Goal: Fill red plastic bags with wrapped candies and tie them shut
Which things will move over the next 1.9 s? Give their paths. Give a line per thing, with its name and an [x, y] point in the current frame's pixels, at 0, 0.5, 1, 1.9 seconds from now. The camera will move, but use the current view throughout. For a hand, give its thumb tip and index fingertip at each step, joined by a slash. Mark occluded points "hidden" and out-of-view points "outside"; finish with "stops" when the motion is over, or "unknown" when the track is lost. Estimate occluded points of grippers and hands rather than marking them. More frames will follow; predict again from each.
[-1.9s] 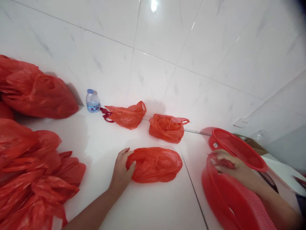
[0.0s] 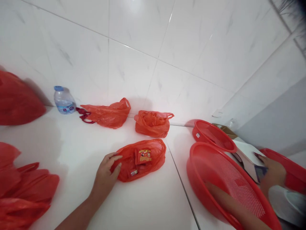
red plastic bag: [141, 160] [140, 159] [137, 161] [144, 151]
left hand: [120, 162]/[122, 157] [119, 163]/[123, 157] [117, 164]/[121, 153] [119, 140]/[113, 132]

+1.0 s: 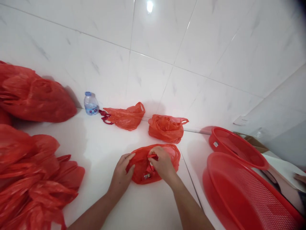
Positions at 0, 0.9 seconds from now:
red plastic bag: [151, 164] [158, 155]
left hand: [132, 165]/[135, 154] [136, 142]/[131, 134]
right hand: [153, 159]/[151, 157] [184, 149]/[185, 155]

